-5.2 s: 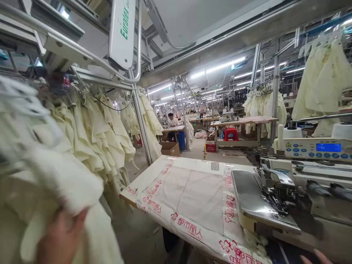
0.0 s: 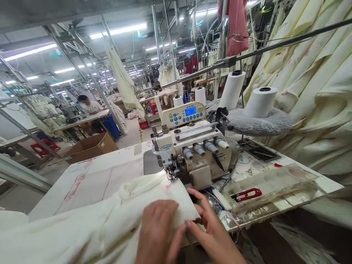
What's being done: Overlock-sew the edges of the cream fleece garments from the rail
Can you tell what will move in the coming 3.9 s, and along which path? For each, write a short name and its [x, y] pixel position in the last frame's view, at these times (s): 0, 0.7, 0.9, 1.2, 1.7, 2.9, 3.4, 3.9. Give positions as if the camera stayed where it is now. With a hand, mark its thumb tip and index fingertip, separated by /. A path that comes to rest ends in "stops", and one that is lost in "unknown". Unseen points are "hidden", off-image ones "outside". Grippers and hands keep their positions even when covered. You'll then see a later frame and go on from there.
cream fleece garment on clip hanger: [105, 224] [86, 243] [88, 239] [99, 228] [90, 227] outside [46, 84] [46, 84]
left hand: [174, 209]/[175, 198] [171, 222]/[180, 221] [162, 183]/[163, 179] [160, 170]/[159, 169] [157, 154]/[156, 152] [119, 233]/[123, 221] unknown
right hand: [186, 213]/[187, 188] [194, 215]/[181, 208] [193, 211]/[184, 212] [191, 208]/[181, 204] [182, 186]/[179, 187] [208, 206]/[201, 191] unknown

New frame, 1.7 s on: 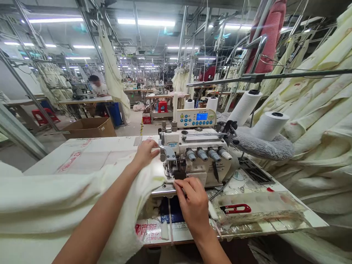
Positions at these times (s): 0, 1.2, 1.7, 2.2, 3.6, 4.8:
cream fleece garment on clip hanger: [80, 202] outside [81, 53] stops
cream fleece garment on clip hanger: hidden hidden hidden outside [85, 188] [91, 201]
left hand: [158, 151]/[158, 148] [111, 212]/[116, 203] unknown
right hand: [178, 186]/[175, 185] [197, 210]/[193, 195] unknown

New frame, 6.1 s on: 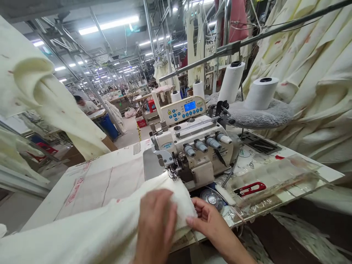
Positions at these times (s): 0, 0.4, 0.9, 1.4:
cream fleece garment on clip hanger: [105, 231] [96, 245] [79, 255] [85, 243]
left hand: [172, 203]/[174, 192] [179, 224]/[187, 221] [188, 230]/[195, 230] [160, 173]/[159, 173]
right hand: [186, 216]/[186, 211] [191, 224]/[196, 237] [201, 218]/[192, 210] [197, 207]/[192, 209]

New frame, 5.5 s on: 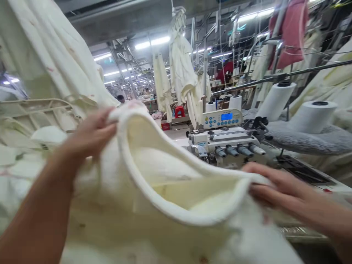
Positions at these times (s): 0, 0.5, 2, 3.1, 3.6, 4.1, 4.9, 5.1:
cream fleece garment on clip hanger: hidden [126, 185] [138, 182] [140, 178] [151, 180] [146, 182] [132, 184] [127, 184]

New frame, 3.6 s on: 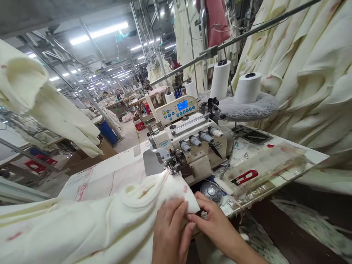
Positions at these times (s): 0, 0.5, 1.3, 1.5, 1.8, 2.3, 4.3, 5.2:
cream fleece garment on clip hanger: [99, 227] [89, 236] [83, 234] [81, 234] [82, 234] [65, 244] outside outside
left hand: [187, 220]/[188, 205] [183, 223]/[187, 214] [162, 173]/[160, 172] [159, 168]/[158, 167] [157, 157]/[155, 158] [139, 166]/[134, 159] outside outside
right hand: [188, 215]/[190, 222] [193, 215]/[194, 225] [200, 203]/[193, 207] [193, 191]/[185, 192] [184, 177]/[180, 177] [182, 212]/[176, 206] outside outside

